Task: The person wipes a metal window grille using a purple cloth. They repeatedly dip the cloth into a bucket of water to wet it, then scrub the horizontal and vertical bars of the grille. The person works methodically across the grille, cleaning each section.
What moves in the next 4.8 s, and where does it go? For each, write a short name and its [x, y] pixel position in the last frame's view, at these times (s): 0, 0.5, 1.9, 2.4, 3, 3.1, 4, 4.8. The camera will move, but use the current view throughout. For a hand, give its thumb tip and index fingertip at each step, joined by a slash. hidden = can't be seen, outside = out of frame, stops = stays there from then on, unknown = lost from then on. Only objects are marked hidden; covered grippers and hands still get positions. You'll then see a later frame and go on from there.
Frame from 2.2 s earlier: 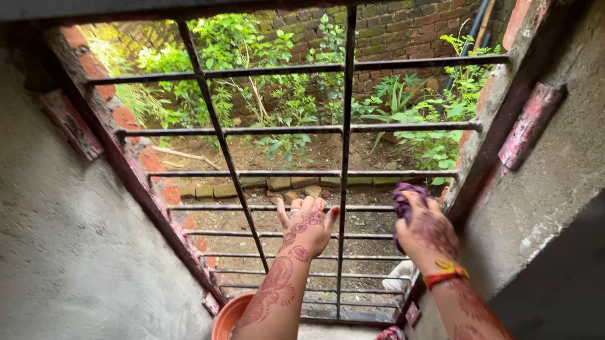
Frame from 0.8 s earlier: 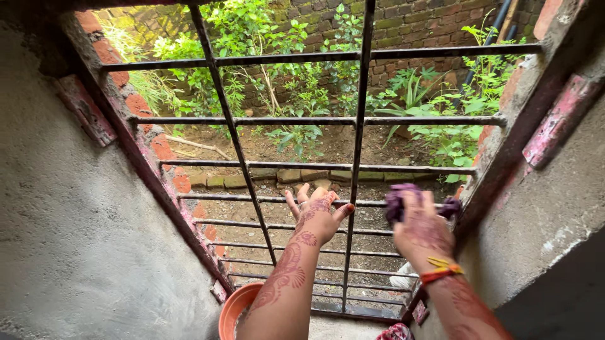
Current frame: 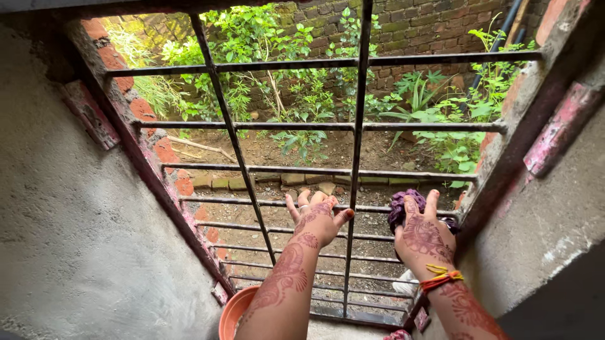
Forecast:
purple cloth: [405, 206] [359, 224] [304, 206] [332, 204] [315, 204] [282, 204] [332, 210] [326, 213]
left hand: [354, 212]/[337, 207] [343, 217]/[339, 203] [317, 211]/[301, 192] [327, 214]/[335, 199] [316, 211]/[318, 201] [285, 211]/[288, 200] [324, 206]/[329, 208] [322, 209]/[324, 208]
right hand: [399, 231]/[407, 196] [356, 256]/[350, 227] [376, 200]/[376, 201] [365, 194]/[374, 198] stops

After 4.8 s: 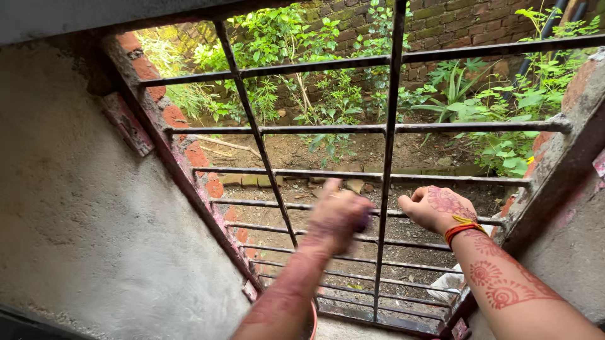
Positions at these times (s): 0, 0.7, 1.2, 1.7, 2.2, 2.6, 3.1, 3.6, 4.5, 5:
purple cloth: [361, 219] [327, 218] [381, 222] [341, 218] [310, 208] [364, 216] [381, 237] [354, 216] [339, 215] [374, 229]
left hand: [357, 214]/[359, 214] [329, 215]/[323, 214] [381, 221]/[376, 206] [335, 209]/[335, 206] [295, 213]/[308, 204] [355, 221]/[368, 205] [378, 224]/[378, 203] [350, 213]/[355, 207] [328, 209]/[341, 205] [369, 221]/[373, 205]

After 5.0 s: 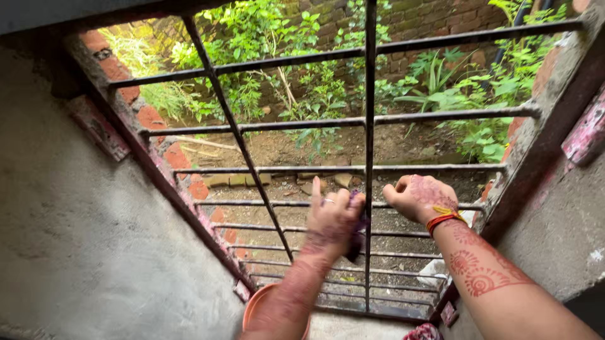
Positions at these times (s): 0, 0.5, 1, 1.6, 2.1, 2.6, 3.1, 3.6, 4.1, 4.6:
purple cloth: [357, 223] [358, 218] [300, 213] [324, 247] [339, 228] [325, 238] [342, 257] [440, 198] [423, 192] [388, 196]
left hand: [352, 215]/[354, 199] [348, 211]/[351, 197] [298, 225]/[308, 195] [318, 220]/[320, 200] [290, 222]/[298, 236] [305, 231]/[309, 234] [333, 225]/[346, 221] [342, 209]/[335, 207] [351, 204]/[337, 207] [353, 206]/[337, 207]
right hand: [387, 189]/[396, 196] [384, 193]/[393, 196] [392, 192]/[404, 193] [329, 232]/[332, 234] [372, 182]/[364, 185] [355, 200]/[358, 197] [329, 270]/[330, 213] [445, 214]/[457, 181] [447, 195]/[435, 183] [400, 199]/[394, 180]

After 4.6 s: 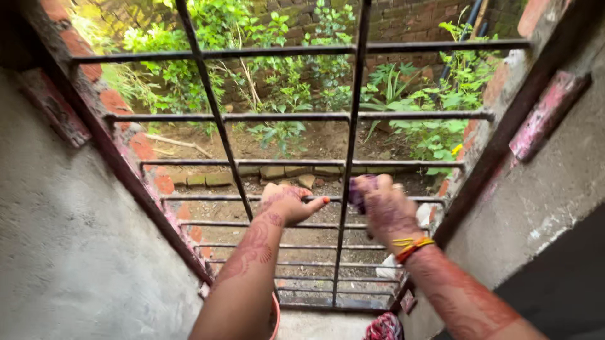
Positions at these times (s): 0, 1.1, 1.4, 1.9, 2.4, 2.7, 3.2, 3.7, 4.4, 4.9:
purple cloth: [361, 192] [361, 189] [412, 192] [378, 195] [361, 191] [416, 197] [376, 198] [355, 199] [382, 200] [359, 202]
left hand: [330, 202]/[313, 204] [330, 205]/[315, 200] [330, 201]/[314, 199] [328, 200]/[307, 199] [331, 201]/[314, 198] [329, 203]/[309, 199] [325, 203]/[301, 199] [327, 204]/[306, 200] stops
right hand: [372, 195]/[366, 177] [359, 198]/[360, 188] [417, 193]/[427, 182] [388, 213]/[379, 187] [364, 200]/[359, 185] [422, 204]/[410, 183] [390, 216]/[380, 187] [357, 219]/[347, 188] [393, 222]/[382, 188] [371, 219]/[354, 187]

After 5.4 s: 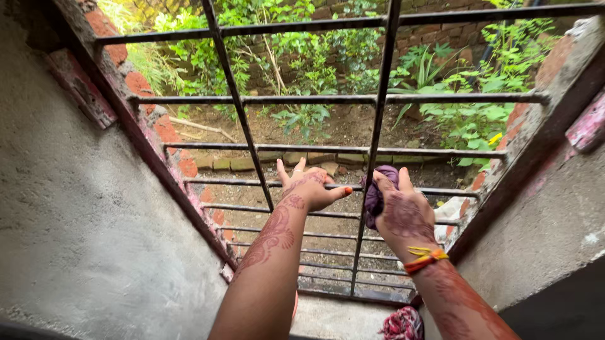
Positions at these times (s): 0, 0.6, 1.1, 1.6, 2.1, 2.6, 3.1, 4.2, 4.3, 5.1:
purple cloth: [379, 192] [381, 194] [403, 195] [385, 252] [360, 243] [374, 238] [363, 258] [289, 254] [279, 252] [286, 296]
left hand: [353, 193]/[334, 191] [352, 192]/[332, 186] [353, 193]/[336, 187] [356, 187]/[336, 173] [359, 225]/[352, 204] [353, 265]/[348, 240] [352, 240]/[347, 207] [283, 277]/[289, 238] [283, 258]/[287, 243] [284, 297]/[282, 285]
right hand: [390, 208]/[375, 173] [393, 211]/[375, 172] [415, 213]/[396, 176] [384, 256]/[389, 219] [377, 267]/[387, 216] [388, 232]/[383, 204] [373, 240]/[362, 235] [286, 217]/[281, 210] [274, 218]/[264, 214] [292, 290]/[292, 282]

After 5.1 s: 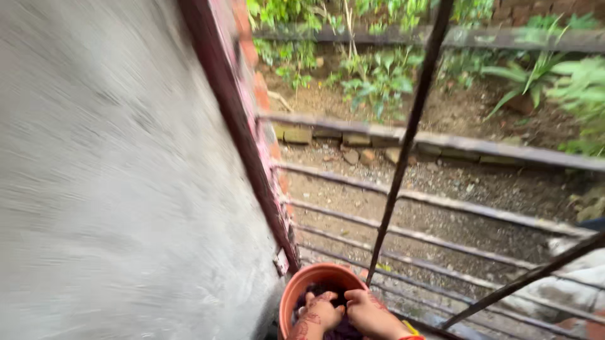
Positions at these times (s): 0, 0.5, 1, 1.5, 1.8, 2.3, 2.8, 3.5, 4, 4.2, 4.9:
purple cloth: [340, 312] [341, 301] [339, 293] [341, 294] [341, 292] [343, 288] [347, 288] [354, 290] [391, 271] [397, 259] [411, 238]
left hand: [340, 314]/[336, 297] [345, 298]/[338, 286] [343, 283]/[339, 276] [339, 272]/[342, 274] [353, 277]/[351, 277] [349, 271]/[344, 272] [338, 273]/[335, 277] [346, 259]/[349, 257] [389, 242]/[385, 243] [394, 218]/[392, 222] [377, 214]/[384, 207]
right hand: [348, 305]/[346, 295] [356, 278]/[356, 276] [342, 279]/[334, 278] [332, 275]/[327, 276] [333, 293]/[328, 288] [332, 308]/[332, 293] [324, 295]/[332, 267] [348, 315]/[367, 267] [399, 271]/[411, 253] [412, 250]/[427, 238] [436, 260]/[434, 227]

